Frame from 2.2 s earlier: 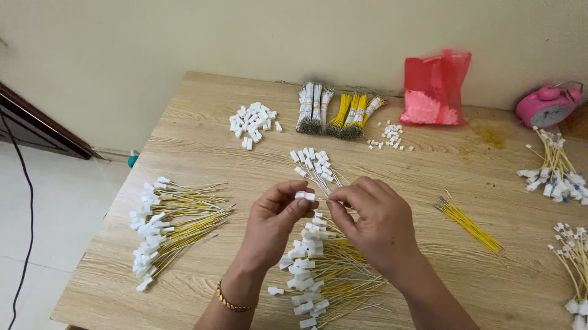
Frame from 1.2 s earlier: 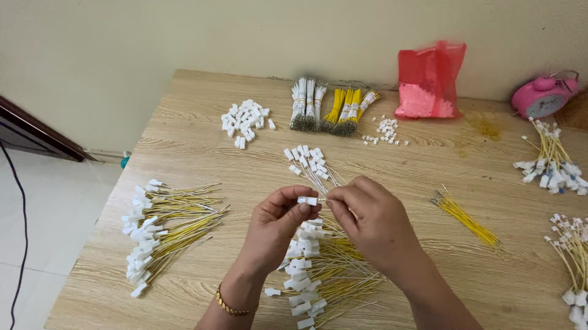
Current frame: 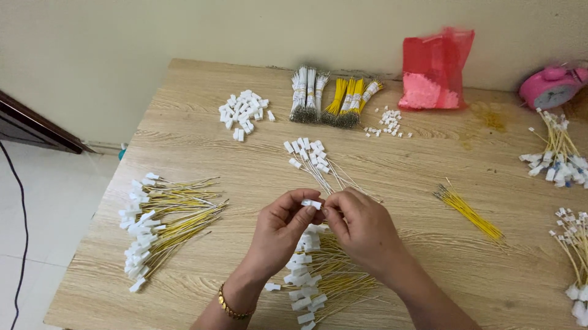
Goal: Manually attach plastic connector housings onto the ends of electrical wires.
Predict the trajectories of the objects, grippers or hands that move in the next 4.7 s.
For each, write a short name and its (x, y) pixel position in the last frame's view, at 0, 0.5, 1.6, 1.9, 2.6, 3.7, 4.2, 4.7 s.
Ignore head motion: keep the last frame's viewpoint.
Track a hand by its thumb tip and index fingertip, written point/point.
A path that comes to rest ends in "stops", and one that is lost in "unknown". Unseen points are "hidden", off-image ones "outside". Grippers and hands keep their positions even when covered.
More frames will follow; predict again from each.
bunch of loose yellow wires: (469, 213) (469, 213) (469, 213) (447, 198) (480, 184) (462, 183) (506, 178) (500, 182)
white connector housing with wire: (311, 204) (307, 211) (299, 215) stops
white connector housing with wire: hidden hidden (299, 175) (294, 181) (294, 185) (295, 192) stops
left hand: (311, 208)/(319, 197) (306, 214)/(314, 205) (292, 178)/(292, 170) (289, 191)/(286, 183) (293, 193)/(298, 182) (289, 194)/(293, 189) (289, 196)/(293, 192) (294, 198)/(297, 188)
right hand: (326, 212)/(331, 208) (322, 216)/(327, 214) (409, 196)/(410, 186) (444, 205)/(455, 205) (476, 190)/(480, 189) (449, 194)/(458, 199) (489, 171)/(472, 172) (482, 183)/(474, 177)

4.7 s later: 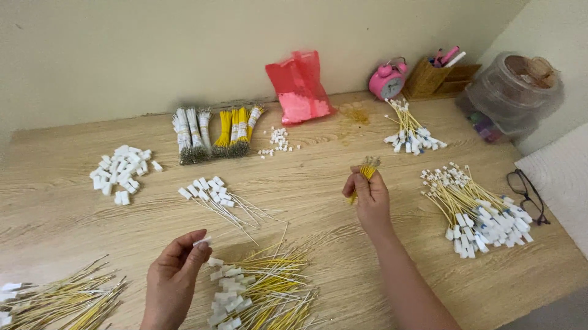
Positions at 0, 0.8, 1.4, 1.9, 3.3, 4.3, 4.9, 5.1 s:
bunch of loose yellow wires: (367, 173) (258, 219) (245, 232) (245, 234) (277, 191) (254, 224) (252, 229) (254, 230)
white connector housing with wire: (202, 242) (223, 232) (225, 239) (224, 240) (215, 264) (215, 264) hidden hidden
left hand: (201, 247)/(203, 234) (226, 235)/(231, 224) (212, 240)/(223, 231) (208, 238)/(221, 229) (218, 220)/(216, 214) (226, 236)/(223, 228) (226, 241)/(230, 229) (228, 241)/(233, 230)
right hand: (360, 175)/(353, 172) (251, 231)/(251, 228) (245, 238)/(248, 230) (247, 245)/(251, 237) (275, 199)/(270, 196) (253, 232)/(254, 224) (250, 239)/(246, 228) (251, 237)/(255, 232)

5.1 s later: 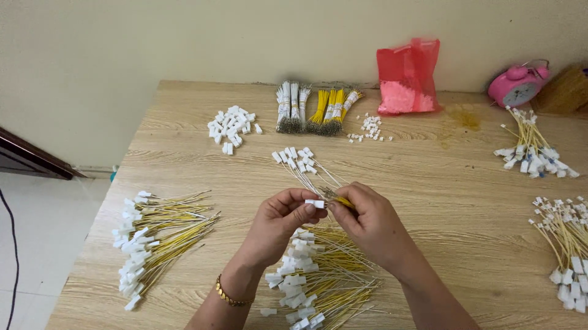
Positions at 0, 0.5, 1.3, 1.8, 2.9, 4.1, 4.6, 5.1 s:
bunch of loose yellow wires: (341, 200) (367, 177) (362, 186) (356, 192) (336, 205) (364, 187) (351, 196) (344, 206)
white connector housing with wire: (315, 204) (296, 216) (340, 239) stops
white connector housing with wire: hidden hidden hidden (313, 197) (317, 209) (297, 217) (297, 217) hidden
left hand: (309, 206)/(315, 198) (298, 218)/(300, 215) (312, 174)/(311, 168) (307, 198)/(314, 190) (309, 207)/(318, 203) (303, 171)/(303, 168) (309, 201)/(311, 193) (301, 207)/(305, 198)
right hand: (332, 208)/(336, 205) (354, 184)/(348, 186) (349, 194)/(349, 196) (337, 202)/(337, 198) (328, 212)/(332, 209) (348, 198)/(348, 197) (338, 202)/(341, 197) (334, 214)/(337, 205)

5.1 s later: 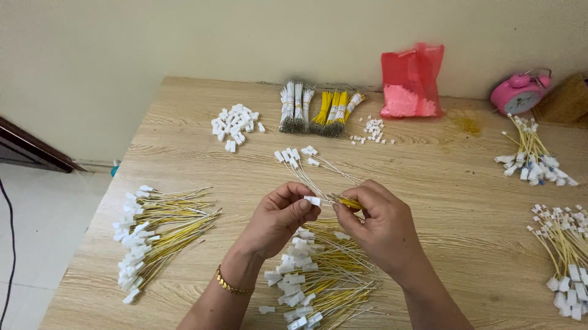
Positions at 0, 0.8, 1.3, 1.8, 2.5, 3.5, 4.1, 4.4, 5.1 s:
bunch of loose yellow wires: (348, 202) (334, 207) (376, 176) (364, 186) (356, 196) (339, 200) (352, 193) (361, 183) (353, 191)
white connector housing with wire: (312, 201) (314, 207) (297, 218) (297, 218) hidden hidden hidden hidden hidden
white connector housing with wire: hidden hidden hidden hidden (319, 197) (321, 205) (298, 217) stops
left hand: (305, 201)/(308, 194) (310, 207)/(313, 202) (297, 201)/(294, 194) (312, 170)/(311, 162) (315, 201)/(320, 195) (311, 203)/(317, 199) (294, 211)/(296, 211) (308, 159)/(304, 147) (315, 194)/(316, 185)
right hand: (338, 209)/(341, 200) (327, 213)/(331, 208) (365, 181)/(361, 178) (348, 193)/(347, 195) (343, 202)/(341, 198) (331, 209)/(337, 211) (340, 201)/(344, 215) (354, 187)/(351, 194) (340, 200)/(339, 199)

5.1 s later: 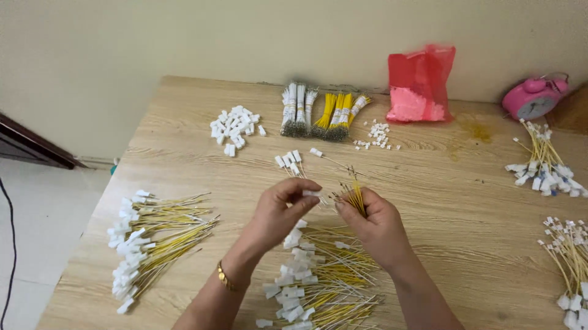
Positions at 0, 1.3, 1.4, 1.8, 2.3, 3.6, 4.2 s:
bunch of loose yellow wires: (356, 198) (351, 206) (351, 205) (345, 209) (335, 212) (351, 195) (345, 204)
white connector housing with wire: (311, 193) (319, 212) (317, 211) (321, 214) (316, 220) hidden hidden
white connector housing with wire: (316, 152) (316, 152) (316, 152) (316, 152) (316, 152) (327, 196) (305, 211)
left hand: (316, 201)/(317, 191) (313, 213)/(320, 206) (311, 211)/(317, 205) (317, 217)/(322, 209) (315, 220)/(320, 215) (323, 197)/(326, 191) (316, 211)/(317, 213)
right hand: (342, 207)/(341, 206) (340, 214)/(342, 210) (340, 213)/(342, 209) (335, 218)/(338, 215) (329, 219)/(337, 224) (340, 208)/(340, 206) (335, 217)/(333, 212)

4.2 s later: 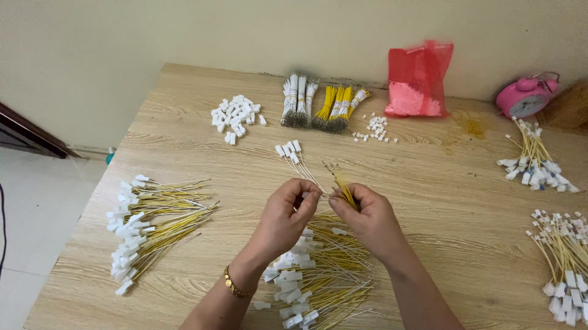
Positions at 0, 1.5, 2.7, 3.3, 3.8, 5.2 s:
bunch of loose yellow wires: (345, 190) (356, 186) (342, 189) (345, 193) (353, 192) (333, 202)
white connector housing with wire: hidden hidden (301, 205) hidden hidden (320, 209)
left hand: (317, 195)/(317, 197) (312, 208)/(314, 206) (325, 198)/(326, 194) (328, 200)/(328, 197) (325, 200)/(324, 201) (313, 205)/(318, 205)
right hand: (334, 202)/(332, 198) (346, 190)/(341, 202) (337, 201)/(336, 199) (342, 203)/(342, 202) (339, 206)/(336, 201) (327, 213)/(327, 213)

